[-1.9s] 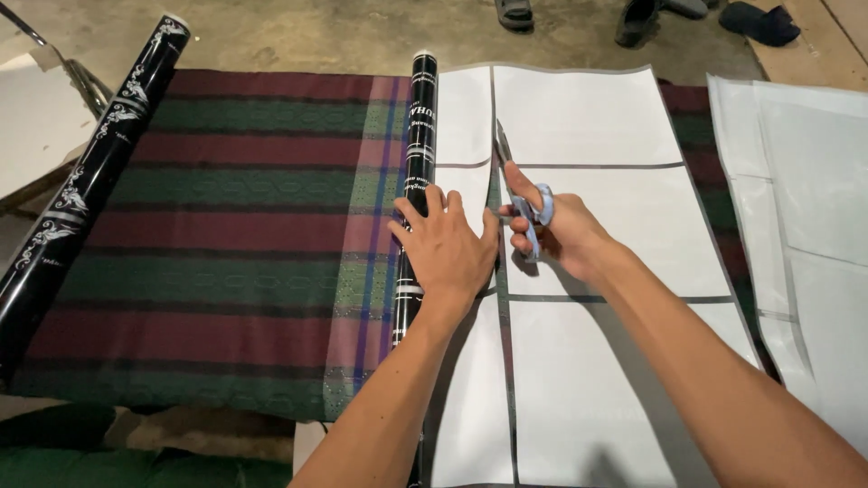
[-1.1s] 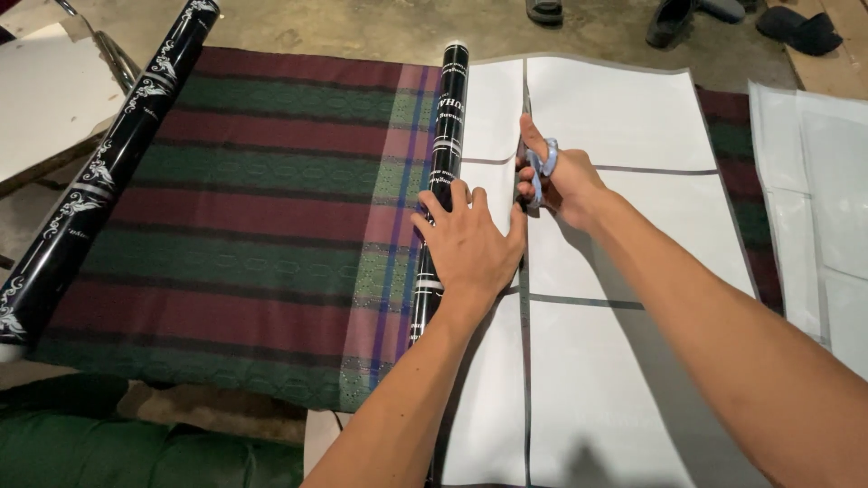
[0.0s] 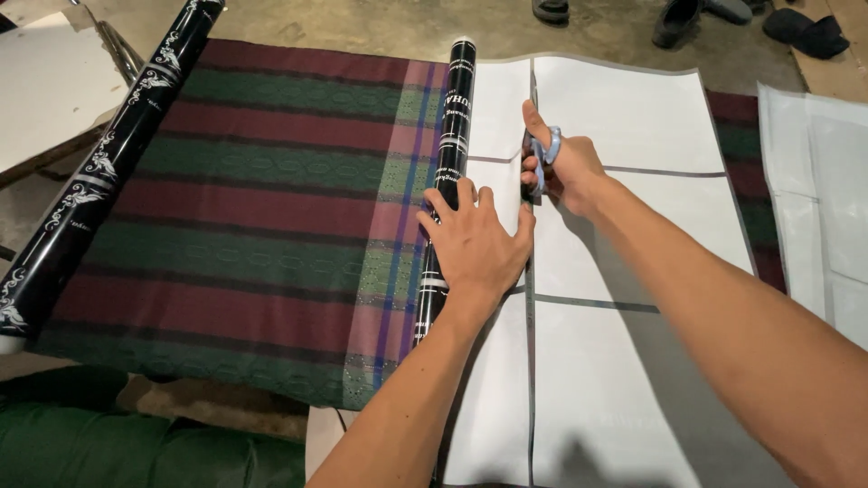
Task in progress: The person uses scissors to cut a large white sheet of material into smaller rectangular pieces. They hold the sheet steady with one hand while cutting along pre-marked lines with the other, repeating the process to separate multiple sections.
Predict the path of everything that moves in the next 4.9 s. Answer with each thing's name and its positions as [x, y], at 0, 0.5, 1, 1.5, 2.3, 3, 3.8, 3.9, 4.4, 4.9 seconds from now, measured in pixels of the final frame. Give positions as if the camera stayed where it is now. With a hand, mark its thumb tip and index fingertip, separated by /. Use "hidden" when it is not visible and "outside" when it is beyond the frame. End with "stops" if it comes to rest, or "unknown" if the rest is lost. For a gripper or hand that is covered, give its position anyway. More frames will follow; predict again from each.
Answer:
blue-handled scissors: [537, 127] [535, 131] [535, 121] [535, 128] [539, 119] [539, 114] [539, 112] [540, 107] [539, 103] [611, 118]
black printed roll with white backing: [437, 251] [437, 250] [437, 246] [441, 240] stops
left hand: [523, 212]/[487, 218] [521, 211]/[486, 216] [521, 211]/[487, 217] [522, 210]/[488, 218] [523, 209]/[489, 217] [515, 180]/[494, 175] [512, 153]/[496, 131] [513, 152]/[496, 130] [515, 151]/[494, 131] [514, 152]/[507, 142]
right hand: [519, 102]/[523, 153] [512, 110]/[520, 154] [518, 97]/[523, 145] [513, 102]/[519, 147] [519, 91]/[526, 140] [521, 89]/[525, 135] [516, 89]/[525, 131] [518, 79]/[527, 125] [514, 76]/[527, 116] [584, 166]/[611, 161]

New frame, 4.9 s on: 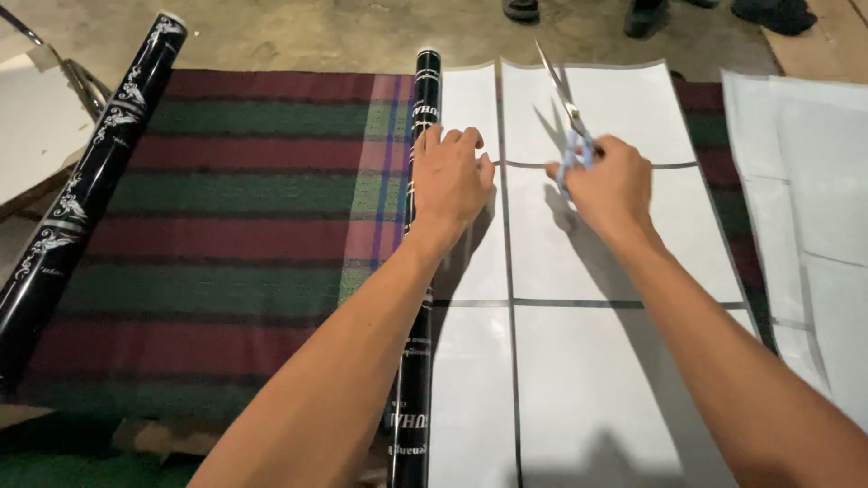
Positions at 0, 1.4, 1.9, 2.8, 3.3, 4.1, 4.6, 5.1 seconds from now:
blue-handled scissors: [574, 119] [793, 190] outside outside outside outside [793, 220] [509, 228]
black printed roll with white backing: [419, 252] [390, 238] [390, 238] [390, 238] [390, 238] [390, 238] [390, 238] [359, 237]
white three-panel sheet: [616, 239] [693, 257] [851, 283] outside outside outside [863, 264] [863, 264]
left hand: [484, 159]/[476, 149] [606, 253]/[604, 213] [778, 253]/[795, 226] [786, 272]/[775, 250] [822, 270]/[811, 233] [795, 284]/[777, 256] [594, 223]/[597, 192] [352, 264]/[340, 210]
right hand: [552, 168]/[579, 161] [763, 261]/[815, 226] outside outside outside outside [748, 258]/[795, 247] [494, 286]/[524, 257]

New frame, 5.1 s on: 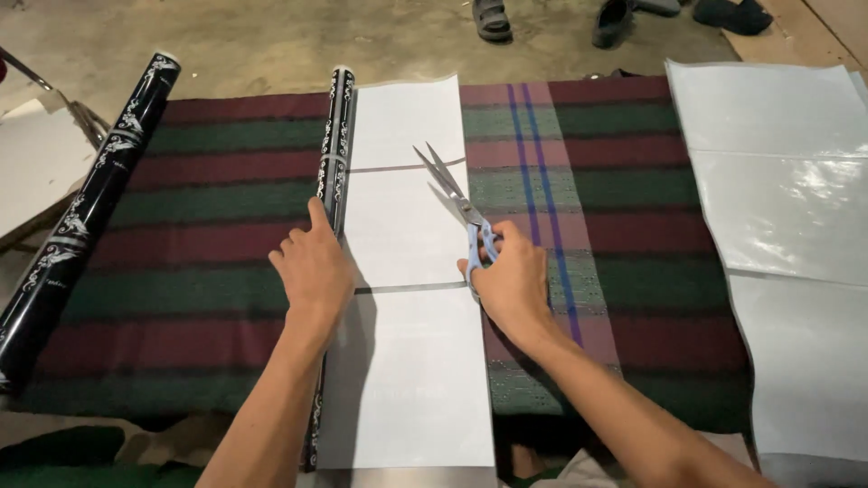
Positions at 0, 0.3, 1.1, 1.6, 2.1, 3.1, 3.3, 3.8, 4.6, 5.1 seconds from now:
blue-handled scissors: [468, 213] [547, 168] [621, 173] [633, 168] [659, 138] [532, 211] [511, 238] [490, 312] [507, 374] [480, 347]
black printed roll with white backing: [328, 228] [392, 200] [384, 174] [376, 167] [416, 140] [424, 127] [420, 126] [423, 149] [423, 158] [422, 160]
left hand: [329, 259]/[315, 210] [399, 222]/[384, 180] [396, 231]/[369, 182] [380, 231]/[354, 191] [439, 208]/[406, 162] [443, 192]/[429, 160] [445, 194]/[432, 167] [442, 224]/[442, 185] [442, 222]/[455, 213] [444, 220]/[456, 203]
right hand: [457, 267]/[485, 240] [534, 217]/[563, 193] [591, 217]/[628, 202] [611, 216]/[640, 197] [632, 182]/[665, 167] [499, 259]/[537, 240] [476, 280]/[504, 275] [463, 308]/[475, 347] [488, 353]/[501, 415] [451, 335]/[459, 384]

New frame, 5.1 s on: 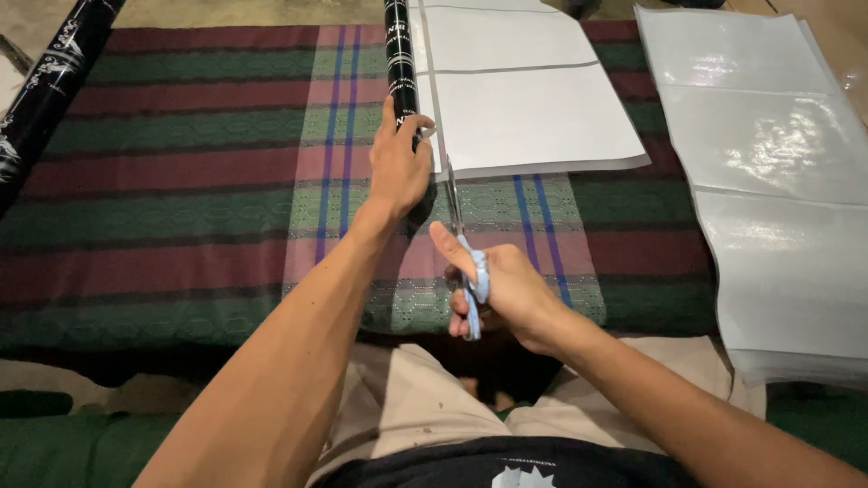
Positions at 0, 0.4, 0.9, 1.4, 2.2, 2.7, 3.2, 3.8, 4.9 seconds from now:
blue-handled scissors: [462, 244] [452, 239] [451, 238] [454, 236] [449, 215] [451, 212] [452, 212] [447, 203] [442, 160]
left hand: [422, 143]/[433, 127] [422, 142]/[429, 124] [419, 141]/[429, 124] [419, 141]/[428, 125] [419, 141]/[428, 122] [419, 142]/[426, 122] [417, 142]/[412, 104] stops
right hand: [433, 227]/[441, 288] [418, 229]/[431, 281] [418, 230]/[441, 286] [420, 232]/[451, 281] [413, 210]/[449, 264] [420, 209]/[438, 262] [418, 205]/[440, 256] [411, 196]/[439, 250] [406, 151]/[432, 185]

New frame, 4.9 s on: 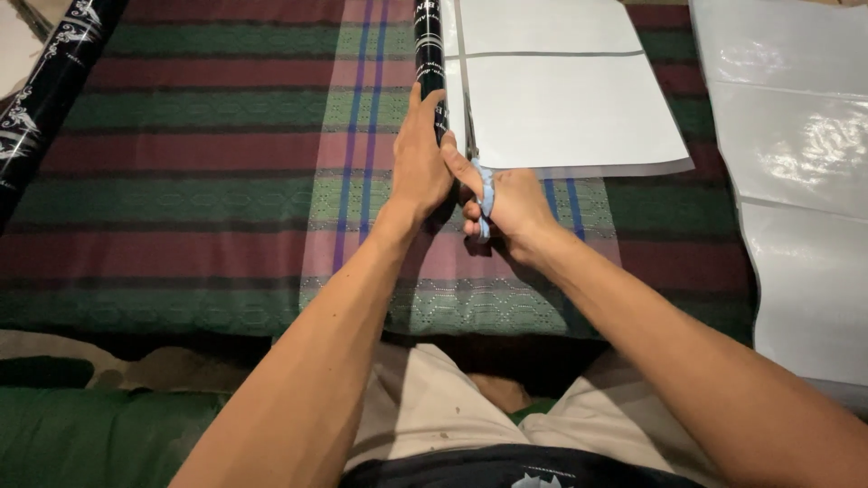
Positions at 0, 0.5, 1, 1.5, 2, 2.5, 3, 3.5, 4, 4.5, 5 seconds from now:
blue-handled scissors: [476, 160] [473, 139] [477, 129] [473, 122] [472, 130] [470, 116] [470, 107] [470, 102] [478, 157] stops
black printed roll with white backing: [429, 41] [427, 40] [427, 41] [426, 40] [425, 40] [423, 41] [423, 40] [423, 40] [426, 74] stops
left hand: [445, 135]/[442, 92] [446, 130]/[442, 92] [441, 137]/[442, 92] [441, 135]/[441, 91] [439, 137]/[439, 92] [439, 136]/[439, 90] [442, 135]/[435, 89] [441, 145]/[435, 94] [446, 209]/[437, 150] [443, 109]/[438, 72] [435, 111]/[437, 71]
right hand: [438, 149]/[463, 186] [439, 118]/[458, 162] [442, 100]/[460, 154] [439, 92]/[451, 142] [441, 100]/[458, 149] [439, 88]/[454, 132] [438, 79]/[455, 129] [439, 75]/[459, 128] [441, 138]/[455, 189] stops

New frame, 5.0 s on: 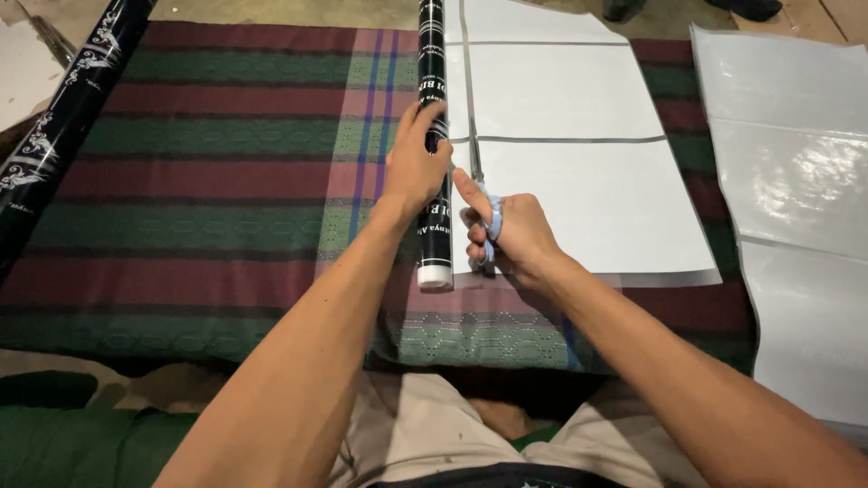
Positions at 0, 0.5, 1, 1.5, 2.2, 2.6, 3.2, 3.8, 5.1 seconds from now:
blue-handled scissors: [484, 198] [484, 183] [480, 169] [481, 150] [477, 137] [477, 124] [477, 116] [477, 103] [472, 75]
left hand: [443, 145]/[445, 106] [443, 147]/[458, 131] stops
right hand: [452, 174]/[462, 219] [452, 161]/[460, 205] [448, 150]/[461, 195] [450, 128]/[460, 174] [447, 112]/[459, 163] [446, 99]/[460, 151] [442, 90]/[458, 142] [447, 77]/[456, 132] [439, 47]/[456, 101]

